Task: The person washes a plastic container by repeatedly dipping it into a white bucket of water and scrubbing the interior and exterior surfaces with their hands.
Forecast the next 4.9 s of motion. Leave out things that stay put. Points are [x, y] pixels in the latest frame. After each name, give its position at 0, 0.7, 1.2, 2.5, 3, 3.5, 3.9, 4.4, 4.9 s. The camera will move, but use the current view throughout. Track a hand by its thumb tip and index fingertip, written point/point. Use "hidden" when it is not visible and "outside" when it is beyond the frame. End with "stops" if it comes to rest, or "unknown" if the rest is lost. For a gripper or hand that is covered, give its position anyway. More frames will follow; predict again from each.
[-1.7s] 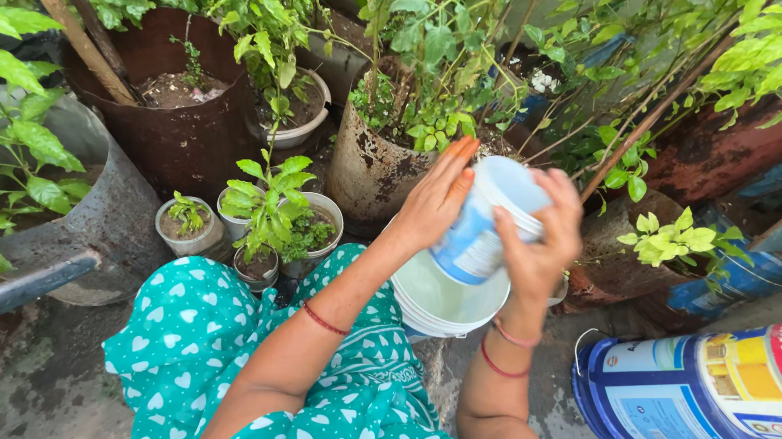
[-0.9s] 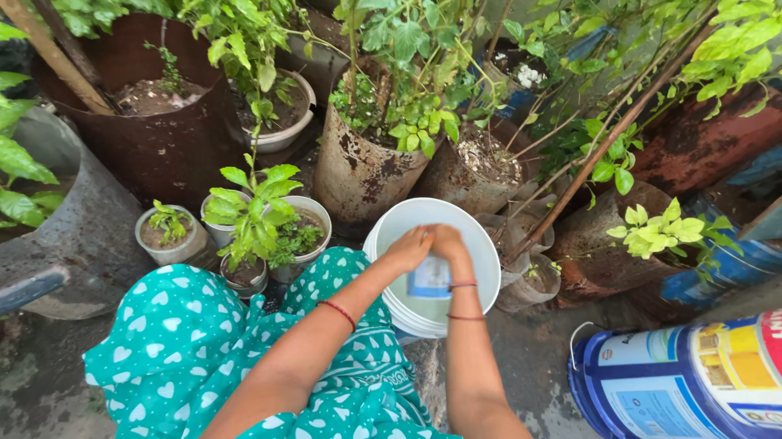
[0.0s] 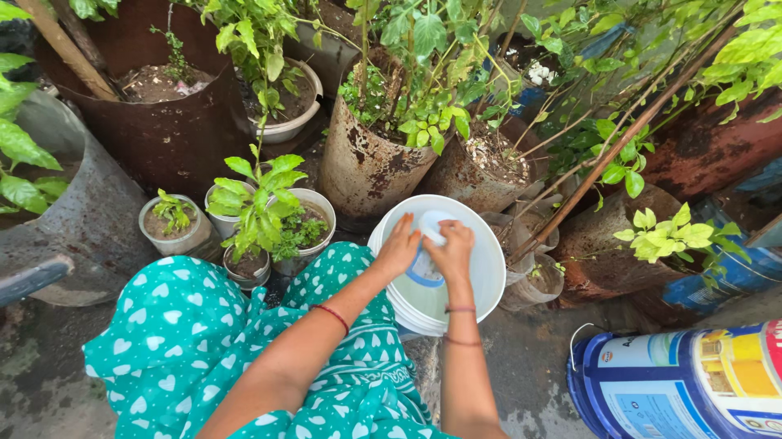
small white plastic container with blue label: [431, 249] [588, 181] [441, 207] [474, 221] [477, 168] [430, 281] [421, 283] [417, 254] [446, 225]
left hand: [420, 233]/[411, 214] [505, 132]/[518, 80] [436, 152]/[434, 131] [451, 180]/[446, 162] [473, 112]/[473, 95] [429, 235]/[419, 242] [426, 229]/[419, 234] [427, 237]/[426, 235] [445, 220]/[443, 206]
right hand: [426, 242]/[437, 237] [551, 189]/[622, 164] [443, 182]/[465, 187] [482, 203]/[502, 209] [481, 145]/[501, 129] [421, 262]/[426, 247] [404, 272]/[405, 260] [418, 246]/[417, 236] [448, 224]/[449, 210]

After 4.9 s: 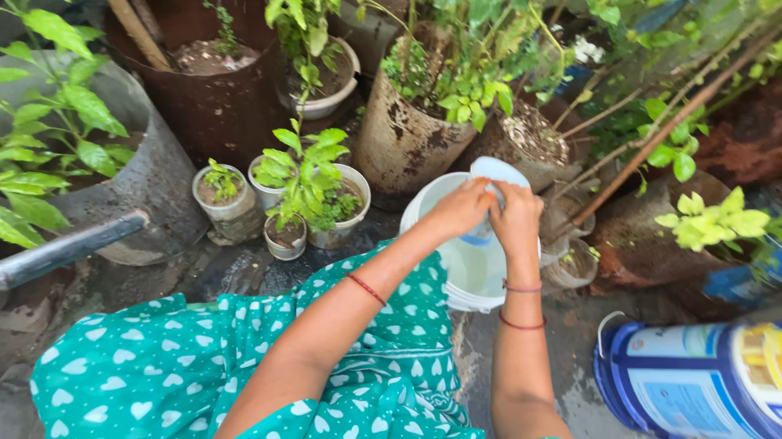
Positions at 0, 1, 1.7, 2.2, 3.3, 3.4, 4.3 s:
small white plastic container with blue label: [489, 201] [462, 133] [524, 182] [477, 196] [459, 244] [468, 240] [517, 119]
left hand: [488, 196]/[485, 182] [464, 78]/[464, 59] [486, 97]/[498, 50] [480, 130]/[473, 121] [479, 208]/[469, 209] [490, 201]/[479, 192] [542, 64]/[556, 20]
right hand: [491, 200]/[493, 185] [461, 116]/[484, 95] [531, 165]/[580, 182] [474, 165]/[490, 154] [465, 229]/[471, 225] [477, 225]/[483, 217] [539, 84]/[567, 47]

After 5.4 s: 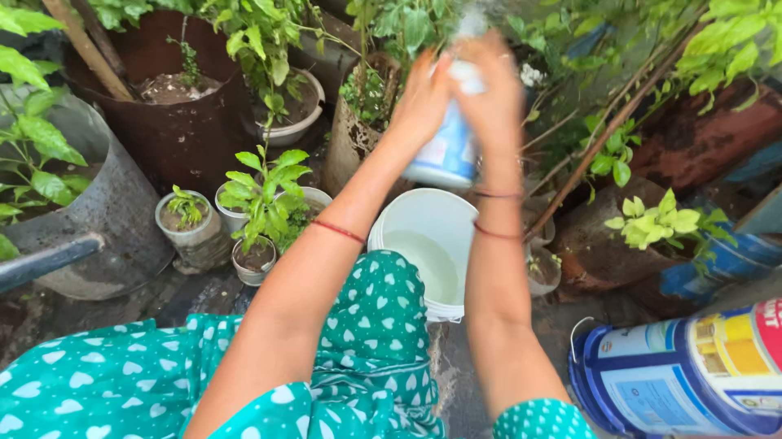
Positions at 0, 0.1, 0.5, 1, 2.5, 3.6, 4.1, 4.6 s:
small white plastic container with blue label: [451, 127] [435, 160] [428, 239] [418, 250] [443, 166] [440, 227] [612, 279] [435, 189]
left hand: [452, 77]/[452, 56] [434, 117]/[425, 99] [427, 220]/[414, 211] [428, 233]/[410, 225] [440, 128]/[437, 108] [425, 204]/[422, 180] [569, 340]/[627, 250] [410, 149]/[396, 140]
right hand: [458, 88]/[480, 57] [434, 119]/[443, 94] [419, 227]/[427, 218] [405, 265]/[407, 249] [429, 137]/[435, 99] [429, 225]/[448, 206] [521, 237]/[618, 237] [419, 154]/[430, 115]

